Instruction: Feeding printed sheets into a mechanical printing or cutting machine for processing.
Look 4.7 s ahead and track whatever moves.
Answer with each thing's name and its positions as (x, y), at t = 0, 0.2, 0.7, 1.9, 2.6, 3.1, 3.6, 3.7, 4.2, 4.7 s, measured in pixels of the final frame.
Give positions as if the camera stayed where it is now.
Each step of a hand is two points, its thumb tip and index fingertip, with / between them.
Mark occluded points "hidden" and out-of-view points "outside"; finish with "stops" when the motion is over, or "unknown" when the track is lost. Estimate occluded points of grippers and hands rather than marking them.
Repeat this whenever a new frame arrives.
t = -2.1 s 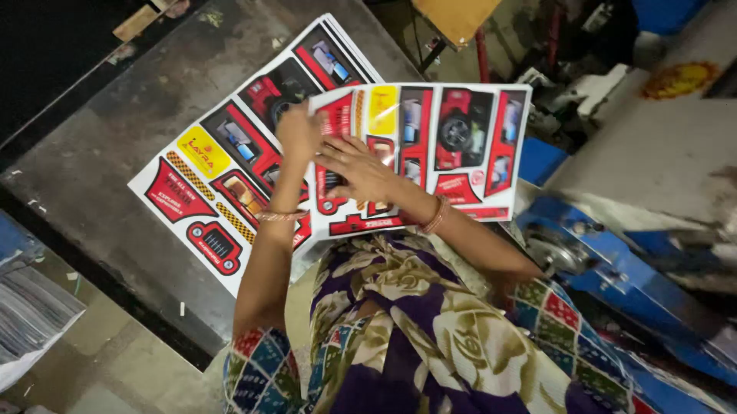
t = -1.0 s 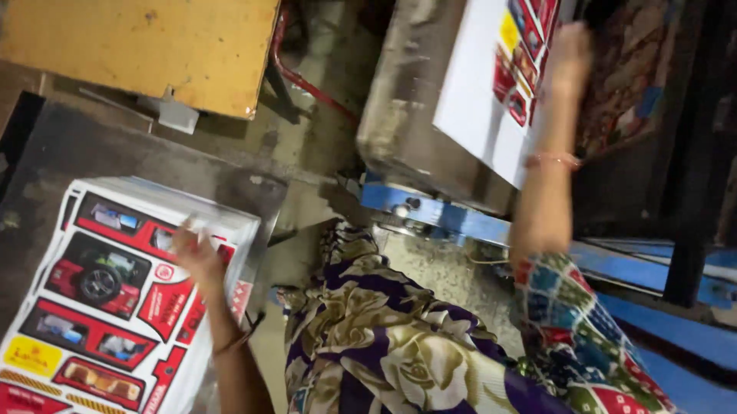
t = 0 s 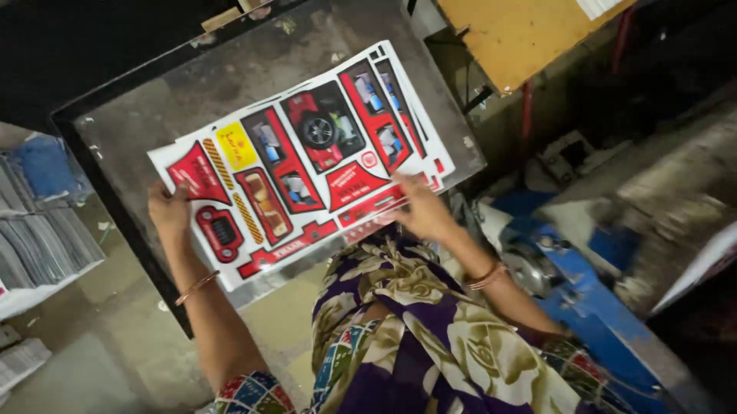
red car sticker sheet: (294, 170) (290, 164) (324, 151) (378, 143) hidden hidden hidden hidden hidden hidden
red car sticker sheet: hidden hidden hidden (583, 133) (286, 163) (309, 154) (367, 170) (367, 170) (367, 170) hidden
red car sticker sheet: hidden hidden hidden outside hidden hidden hidden hidden (635, 201) (332, 203)
left hand: (183, 183)/(166, 177) (179, 150)/(152, 133) (190, 134)/(189, 128) (432, 148)/(432, 139) (146, 162)/(107, 151) (174, 126)/(173, 129) (402, 151)/(391, 135) (446, 161)/(441, 144) (537, 210)/(531, 200) (220, 212)/(214, 206)
right hand: (385, 219)/(394, 174) (422, 205)/(432, 143) (432, 186)/(445, 153) (485, 205)/(505, 181) (401, 194)/(426, 139) (425, 190)/(439, 159) outside/(727, 329) outside (567, 241)/(589, 223) (428, 243)/(431, 218)

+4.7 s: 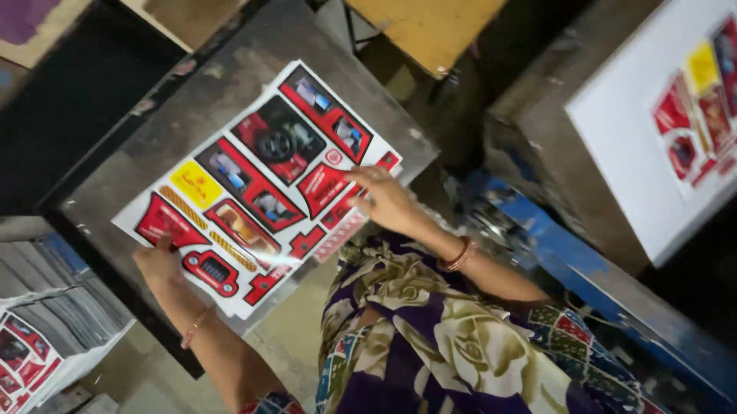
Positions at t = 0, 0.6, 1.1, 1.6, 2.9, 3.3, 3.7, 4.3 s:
red car sticker sheet: (263, 190) (247, 182) (259, 172) (259, 172) hidden hidden hidden hidden
red car sticker sheet: (702, 103) (702, 103) (702, 103) (702, 103) (305, 194) (311, 183) (300, 197) (300, 197)
left hand: (169, 228)/(163, 225) (131, 200)/(135, 194) (196, 166)/(182, 158) (455, 155)/(454, 136) (176, 224)/(166, 217) (173, 215)/(168, 212) (368, 196)/(360, 182) (608, 192)/(599, 170)
right hand: (353, 199)/(349, 175) (357, 177)/(349, 130) (448, 176)/(452, 158) unknown

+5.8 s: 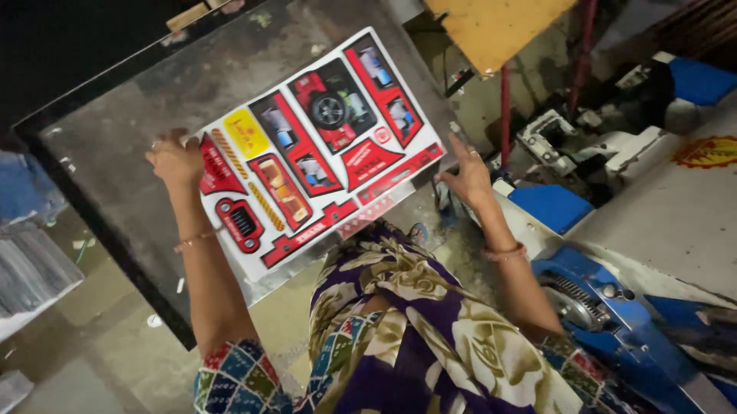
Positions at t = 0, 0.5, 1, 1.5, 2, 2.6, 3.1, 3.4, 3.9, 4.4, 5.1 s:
red car sticker sheet: (317, 152) (366, 148) (366, 148) hidden hidden hidden hidden hidden hidden hidden hidden
red car sticker sheet: hidden hidden outside (371, 153) (302, 165) (305, 161) (305, 161) (305, 161) hidden hidden hidden
red car sticker sheet: hidden hidden outside hidden hidden hidden hidden (704, 210) (329, 174) (291, 212) (291, 197)
left hand: (197, 137)/(192, 132) (478, 157)/(478, 133) (594, 160)/(587, 144) (276, 178)/(272, 172) (174, 163)/(152, 155) (253, 156)/(237, 141) (497, 202)/(506, 183) (538, 227)/(542, 211) (234, 211)/(216, 205) (146, 231)/(115, 221) (237, 199)/(212, 188)
right hand: (440, 179)/(456, 137) outside (645, 138)/(656, 134) (489, 183)/(486, 165) (428, 195)/(439, 133) (487, 212)/(500, 195) outside (631, 214)/(667, 216) (458, 236)/(459, 216) (410, 252)/(424, 197) (497, 263)/(505, 248)

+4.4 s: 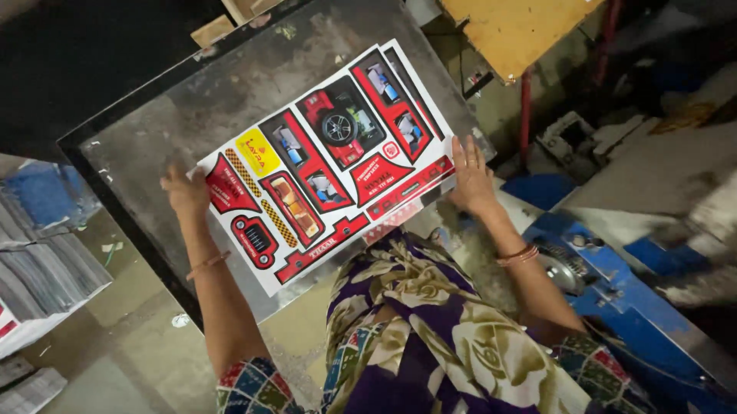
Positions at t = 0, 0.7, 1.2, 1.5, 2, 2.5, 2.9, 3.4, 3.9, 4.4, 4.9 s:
red car sticker sheet: hidden hidden hidden outside (404, 204) (355, 208) (348, 198) (353, 204) (353, 204) hidden hidden
red car sticker sheet: hidden hidden hidden outside hidden hidden hidden hidden outside (476, 211) (349, 241)
left hand: (193, 167)/(167, 154) (281, 126)/(259, 113) (608, 171)/(610, 149) (654, 184)/(644, 168) (324, 217)/(314, 214) (242, 200)/(228, 185) (237, 191)/(237, 182) (484, 204)/(485, 188) (644, 235)/(642, 218) (357, 217)/(355, 210) (209, 229)/(185, 215)
right hand: (438, 192)/(454, 135) (524, 206)/(532, 192) outside (702, 182)/(725, 168) (509, 231)/(508, 211) (468, 226)/(480, 171) (465, 224)/(479, 170) outside outside (546, 247)/(542, 228) (461, 256)/(480, 200)

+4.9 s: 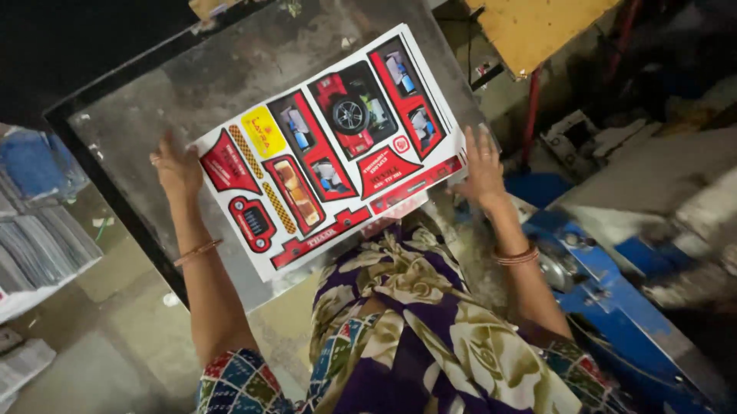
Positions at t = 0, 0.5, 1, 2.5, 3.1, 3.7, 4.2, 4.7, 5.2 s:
red car sticker sheet: (328, 155) (344, 146) (357, 136) hidden hidden hidden hidden hidden hidden
red car sticker sheet: hidden hidden hidden (333, 136) (333, 121) (333, 121) (333, 121) hidden hidden
red car sticker sheet: hidden hidden hidden hidden hidden hidden (713, 83) (357, 116) (350, 102)
left hand: (191, 149)/(166, 132) (212, 123)/(211, 120) (386, 119)/(382, 101) (207, 119)/(184, 106) (310, 89)/(297, 75) (590, 146)/(590, 124) (528, 111)/(524, 113) (229, 133)/(219, 130) (220, 84)/(221, 79)
right hand: (445, 189)/(467, 128) (455, 178)/(475, 145) outside (459, 165)/(475, 96) (534, 166)/(543, 155) outside (597, 155)/(615, 125) (436, 147)/(442, 110) (463, 131)/(486, 86)

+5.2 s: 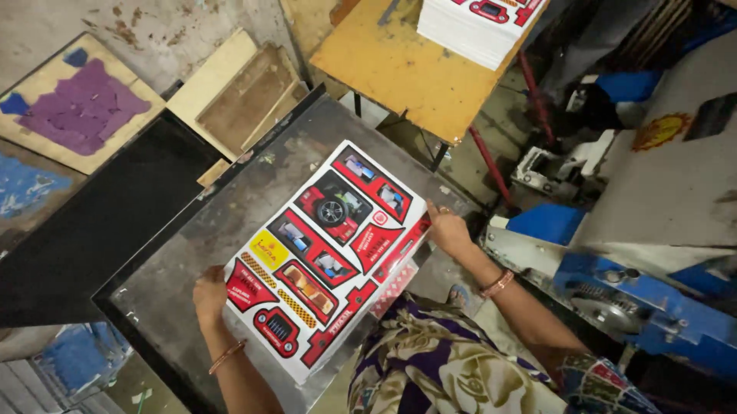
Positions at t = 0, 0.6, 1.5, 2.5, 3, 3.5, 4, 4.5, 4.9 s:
red car sticker sheet: (322, 255) (353, 254) (353, 254) hidden hidden hidden hidden hidden hidden
red car sticker sheet: hidden hidden (534, 179) (330, 257) (349, 255) (349, 255) (349, 255) hidden hidden
red car sticker sheet: hidden hidden (729, 75) hidden hidden hidden (623, 145) (358, 282) (341, 281)
left hand: (222, 269)/(222, 264) (380, 213)/(370, 200) (442, 218)/(433, 209) (227, 273)/(225, 268) (333, 238)/(319, 229) (530, 212)/(524, 193) (476, 209)/(477, 203) (253, 315)/(244, 314) (234, 293)/(225, 285)
right hand: (427, 235)/(430, 195) (578, 243)/(572, 241) (495, 231)/(499, 200) (434, 229)/(430, 198) (545, 227)/(546, 219) outside (538, 218)/(541, 188) (417, 269)/(414, 239) (450, 258)/(442, 214)

